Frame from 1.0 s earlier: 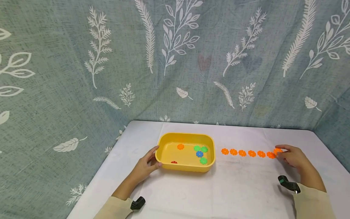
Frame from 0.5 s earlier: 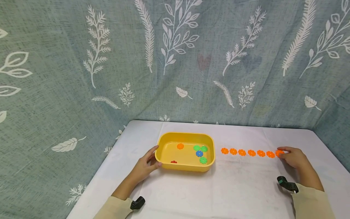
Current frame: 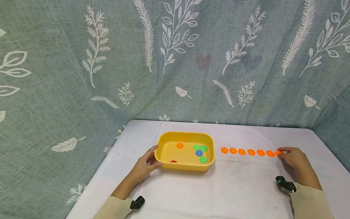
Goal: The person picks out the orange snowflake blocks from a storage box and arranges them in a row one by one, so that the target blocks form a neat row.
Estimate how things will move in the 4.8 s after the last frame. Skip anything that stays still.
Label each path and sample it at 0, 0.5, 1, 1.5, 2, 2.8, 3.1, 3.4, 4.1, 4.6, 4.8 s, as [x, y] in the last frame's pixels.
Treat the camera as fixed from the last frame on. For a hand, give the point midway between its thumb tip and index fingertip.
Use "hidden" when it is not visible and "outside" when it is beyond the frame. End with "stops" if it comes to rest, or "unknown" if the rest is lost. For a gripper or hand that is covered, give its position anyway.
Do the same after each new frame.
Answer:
orange snowflake block: [180, 145] [180, 145] [180, 145] [180, 145] [180, 145] [180, 145] [180, 145] [180, 145] [180, 146] [180, 151] [180, 152]
right hand: [273, 152] [274, 152] [262, 143] [243, 136] [221, 132] [189, 137] [182, 140] [175, 144] [173, 146] [173, 149] [174, 151]

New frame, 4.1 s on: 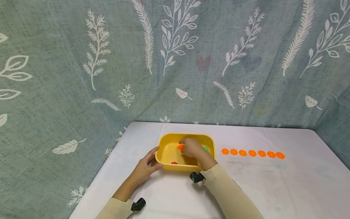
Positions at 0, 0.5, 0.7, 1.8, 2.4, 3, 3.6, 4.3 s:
orange snowflake block: [181, 147] [180, 152] [180, 154] [181, 154] [190, 149] [204, 145] [218, 144] [239, 146]
right hand: [174, 147] [173, 150] [174, 153] [175, 153] [185, 148] [198, 144] [212, 143] [232, 145]

